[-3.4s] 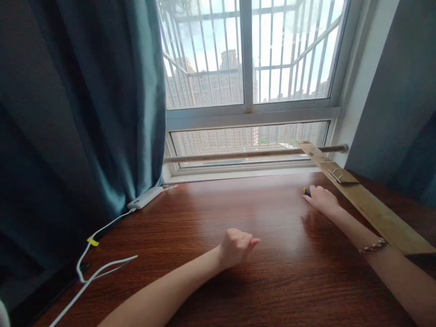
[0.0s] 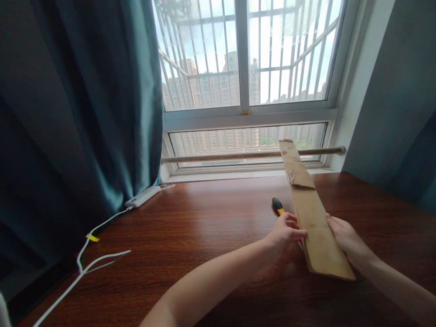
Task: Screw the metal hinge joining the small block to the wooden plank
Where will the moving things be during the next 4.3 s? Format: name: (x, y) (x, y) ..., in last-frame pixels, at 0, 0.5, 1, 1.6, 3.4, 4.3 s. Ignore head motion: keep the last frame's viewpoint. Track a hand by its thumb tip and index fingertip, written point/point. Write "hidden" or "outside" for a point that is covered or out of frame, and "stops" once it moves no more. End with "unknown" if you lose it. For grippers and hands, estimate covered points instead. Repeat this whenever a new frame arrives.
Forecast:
long wooden plank: (309, 207) (252, 210) (250, 215) stops
black and yellow screwdriver: (281, 213) (281, 213) (281, 213) (281, 213) (281, 198) (260, 175)
small wooden block with metal hinge: (300, 176) (247, 181) (245, 185) (247, 186) (225, 192) (225, 191)
left hand: (312, 235)/(297, 222) (248, 243)/(242, 231) (246, 247)/(240, 234) (241, 210)/(235, 193) (232, 193)/(233, 190) (233, 193)/(233, 189)
right hand: (322, 217)/(315, 223) (264, 219)/(262, 228) (261, 222)/(261, 231) (258, 202)/(264, 193) (277, 195)/(283, 194) (262, 171)/(265, 173)

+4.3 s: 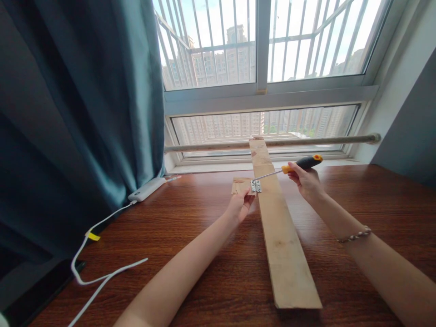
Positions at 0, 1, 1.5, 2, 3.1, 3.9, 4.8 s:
black and yellow screwdriver: (290, 168) (285, 165) (287, 168) (284, 169) (283, 171) (280, 172) (286, 171)
right hand: (289, 163)/(292, 165) (283, 169)/(285, 162) (285, 165)/(288, 166) (282, 167)/(283, 168) (281, 169)/(285, 171) (275, 173)/(286, 162) (283, 167)/(288, 167)

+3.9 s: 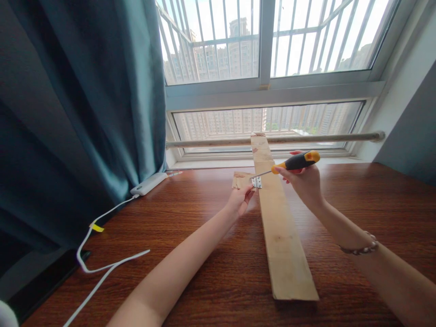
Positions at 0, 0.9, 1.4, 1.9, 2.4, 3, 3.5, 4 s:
right hand: (276, 169)/(287, 159) (284, 163)/(289, 163) (280, 171)/(285, 162) (285, 161)/(289, 166) (285, 170)/(286, 157) (286, 160)/(290, 162) stops

